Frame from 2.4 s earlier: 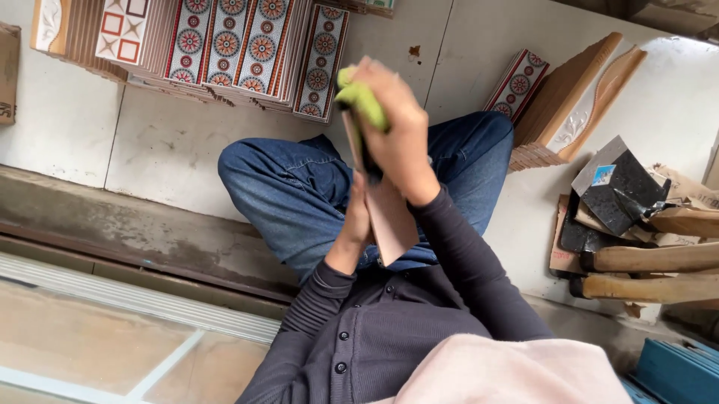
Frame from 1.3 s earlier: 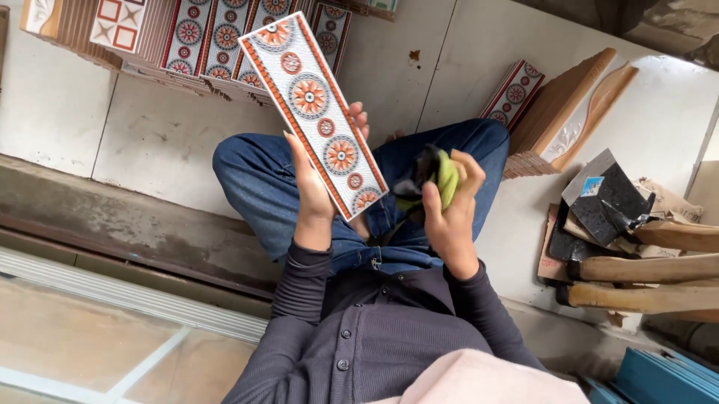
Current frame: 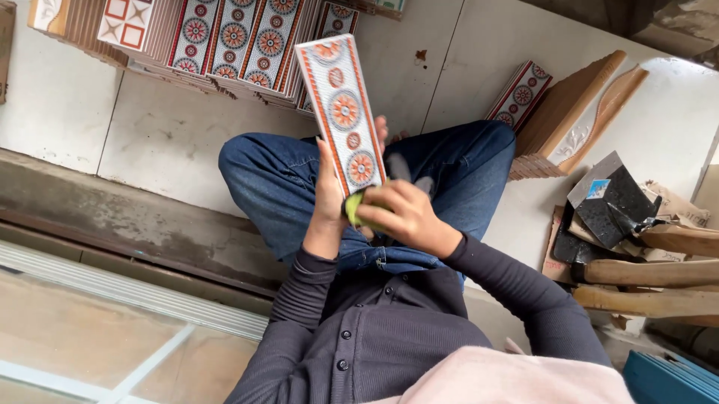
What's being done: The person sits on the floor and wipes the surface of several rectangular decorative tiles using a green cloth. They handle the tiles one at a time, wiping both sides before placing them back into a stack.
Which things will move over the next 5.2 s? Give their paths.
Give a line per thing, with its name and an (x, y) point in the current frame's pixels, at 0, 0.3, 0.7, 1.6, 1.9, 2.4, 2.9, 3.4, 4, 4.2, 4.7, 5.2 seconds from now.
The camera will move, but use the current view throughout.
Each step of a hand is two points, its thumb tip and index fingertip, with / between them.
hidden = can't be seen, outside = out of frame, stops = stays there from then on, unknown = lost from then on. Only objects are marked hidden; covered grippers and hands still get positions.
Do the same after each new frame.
green and grey cloth: (365, 208) (397, 130) (371, 160) (472, 191) (486, 168) (464, 173) (458, 163) (463, 160) (478, 61) (378, 81) (338, 104) (374, 100)
white tile with orange medallions: (343, 121) (380, 148) (374, 151) (516, 71) (536, 78) (503, 115) (503, 111) (511, 106) (517, 98) stops
white tile with orange medallions: (335, 28) (335, 28) (335, 28) (335, 28) (335, 28) (335, 28) (335, 28) (335, 28) (335, 28) (335, 28) outside outside
left hand: (319, 140)/(356, 114) (363, 145)/(376, 126) (339, 155)/(367, 141) (533, 53)/(521, 45) (534, 73)/(533, 60) (498, 110)/(492, 98) (497, 104)/(489, 95) (510, 100)/(502, 95) (353, 78)/(344, 67) (340, 105)/(311, 79) (330, 119)/(315, 81) (326, 101)/(303, 78)
right hand: (356, 226)/(355, 210) (388, 138)/(386, 134) (371, 176)/(358, 169) (498, 144)/(493, 139) (513, 133)/(511, 134) (491, 151)/(486, 160) (491, 149)/(485, 163) (496, 142)/(486, 161) (474, 33)/(471, 29) (366, 55)/(367, 49) (328, 71)/(340, 75) (357, 81)/(363, 74)

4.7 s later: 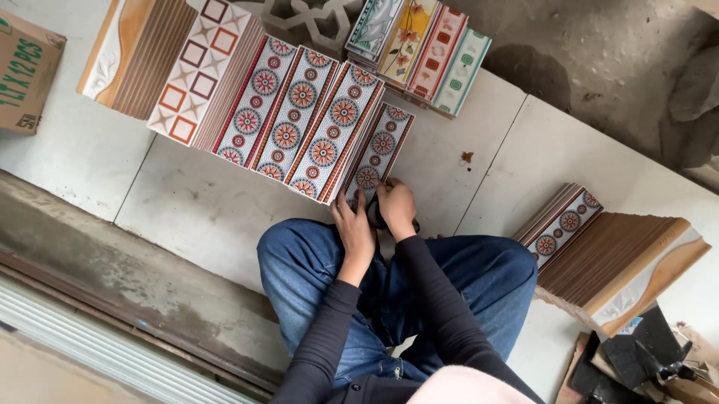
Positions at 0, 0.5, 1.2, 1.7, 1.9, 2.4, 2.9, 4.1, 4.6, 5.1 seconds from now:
green and grey cloth: (380, 213) (423, 237) (440, 353) (416, 349) (432, 326) (433, 325) (444, 319) (429, 317) (431, 306) (403, 372)
white tile with orange medallions: (376, 159) (408, 184) (422, 286) (406, 311) (421, 318) (418, 334) (419, 353) (417, 337) (421, 317) (380, 306)
left hand: (368, 223)/(360, 188) (374, 233)/(353, 203) (398, 296)/(436, 288) (384, 312)/(435, 330) (394, 324)/(446, 328) (393, 347)/(433, 335) outside/(413, 317) (397, 353)/(421, 318) (404, 343)/(437, 309) (348, 319)/(405, 316)
right hand: (376, 182)/(386, 182) (410, 217)/(416, 206) (418, 399)/(417, 377) (392, 394)/(387, 374) (415, 364)/(411, 351) (416, 379)/(402, 338) (412, 364)/(407, 337) (422, 305)/(424, 294) (429, 287)/(454, 286) (374, 388)/(377, 376)

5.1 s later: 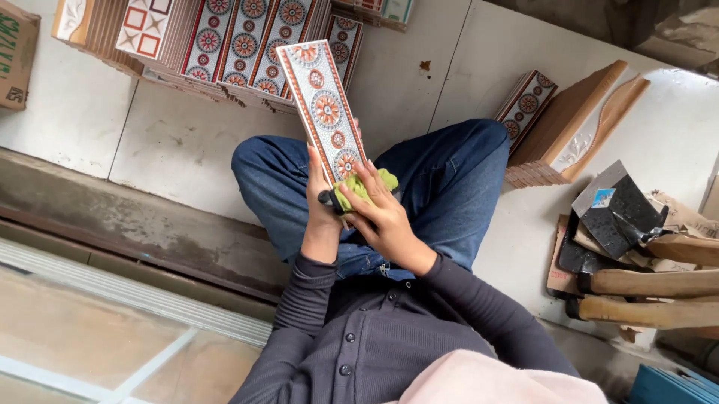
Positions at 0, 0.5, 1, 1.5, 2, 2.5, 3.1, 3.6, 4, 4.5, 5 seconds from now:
green and grey cloth: (362, 189) (368, 153) (371, 156) (380, 188) (379, 177) (371, 148) (391, 158) (399, 187) (409, 119) (407, 211) (366, 191)
white tile with orange medallions: (328, 123) (345, 140) (347, 136) (337, 138) (359, 151) (373, 162) (356, 137) (340, 107) (365, 156) (338, 141) (338, 141)
left hand: (295, 122)/(348, 121) (325, 148)/(353, 136) (322, 133)/(359, 128) (310, 142)/(342, 121) (337, 148)/(373, 140) (359, 170)/(376, 146) (355, 156)/(340, 126) (378, 147)/(327, 116) (353, 182)/(384, 167) (316, 163)/(348, 137) (318, 150)/(346, 120)
right hand: (341, 213)/(337, 189) (348, 175)/(341, 156) (350, 176)/(343, 167) (372, 206)/(357, 205) (368, 194)/(361, 188) (365, 159)/(360, 147) (385, 156)/(383, 142) (384, 193)/(391, 182) (394, 91)/(408, 57) (368, 171)/(362, 162) (361, 199)/(360, 175)

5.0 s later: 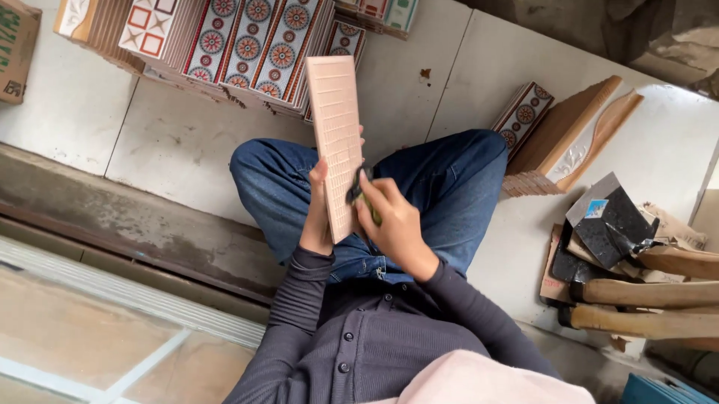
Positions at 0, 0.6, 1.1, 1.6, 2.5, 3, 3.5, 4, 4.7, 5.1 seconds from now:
green and grey cloth: (364, 195) (390, 216) (425, 199) (384, 141) (356, 161) (455, 200) (478, 182) (476, 186) (467, 191) (456, 197)
white tile with orange medallions: (338, 146) (367, 108) (337, 147) (368, 161) (339, 139) (491, 71) (522, 120) (520, 117) (515, 118) (511, 122)
left hand: (318, 154)/(346, 126) (402, 156)/(338, 106) (303, 147)/(342, 120) (341, 162)/(370, 140) (318, 154)/(339, 133) (486, 52)/(484, 41) (517, 111)/(513, 103) (511, 109)/(510, 98) stops
right hand: (359, 203)/(359, 179) (372, 205)/(377, 201) (425, 185)/(421, 164) (358, 160)/(357, 137) (328, 184)/(324, 158) (480, 171)/(475, 160) (502, 150)/(489, 154) (497, 156)/(487, 157) (495, 165)/(484, 163) (487, 176)/(475, 173)

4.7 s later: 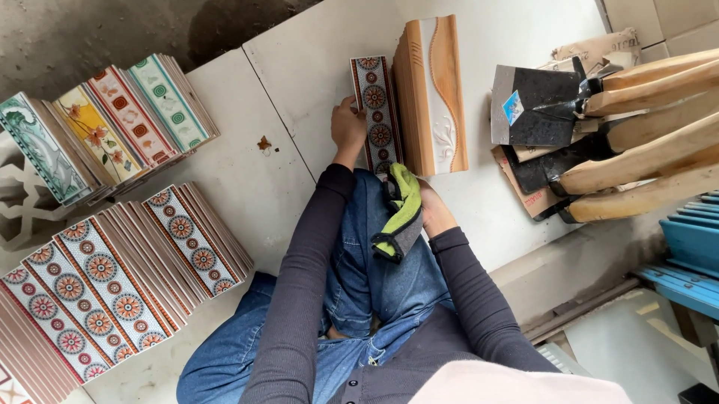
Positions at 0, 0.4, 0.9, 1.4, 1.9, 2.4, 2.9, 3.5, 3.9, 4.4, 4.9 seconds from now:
green and grey cloth: (399, 213) (397, 211) (345, 236) (254, 268) (244, 267) (283, 306) outside outside outside outside outside
white tile with orange medallions: (192, 242) (192, 242) (192, 242) (192, 242) (179, 244) (206, 290) (257, 392) (271, 386) outside outside outside
left hand: (361, 109)/(354, 99) (363, 111)/(356, 99) (287, 179)/(279, 170) (250, 277)/(207, 278) (239, 279)/(204, 285) (208, 340)/(197, 319) outside/(235, 363) outside/(265, 357) outside/(276, 371) outside/(255, 394) outside/(253, 373)
right hand: (400, 169)/(389, 174) (404, 170)/(393, 173) (311, 193)/(319, 211) (222, 260)/(228, 239) (211, 259)/(217, 241) (247, 307)/(241, 293) outside/(313, 390) outside (214, 395)/outside outside outside

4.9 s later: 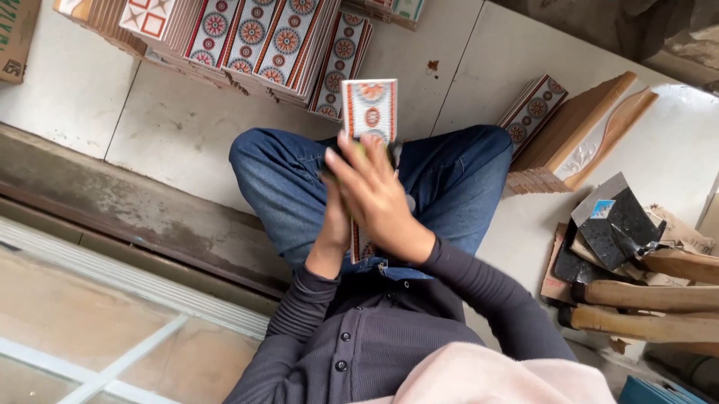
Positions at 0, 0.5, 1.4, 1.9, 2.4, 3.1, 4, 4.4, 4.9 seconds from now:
green and grey cloth: (368, 160) (371, 185) (396, 196) (390, 183) (395, 126) (422, 110) (388, 198) (400, 166) (386, 160)
white tile with orange medallions: (370, 168) (343, 140) (348, 130) (352, 120) (370, 144) (384, 151) (335, 124) (357, 159) (345, 163)
left hand: (332, 167)/(363, 142) (318, 151)/(332, 122) (327, 143)/(348, 103) (331, 132)/(348, 94) (358, 149)/(363, 114) (362, 158)/(372, 143) (357, 146)/(333, 118) (368, 189)/(375, 149) (347, 160)/(372, 156)
right hand: (341, 185)/(326, 157) (344, 203)/(337, 170) (402, 167)/(398, 145) (388, 157)/(376, 136) (388, 115)/(405, 71) (423, 111)/(420, 84) (379, 208)/(390, 197) (397, 140)/(446, 94) (356, 197)/(344, 153)

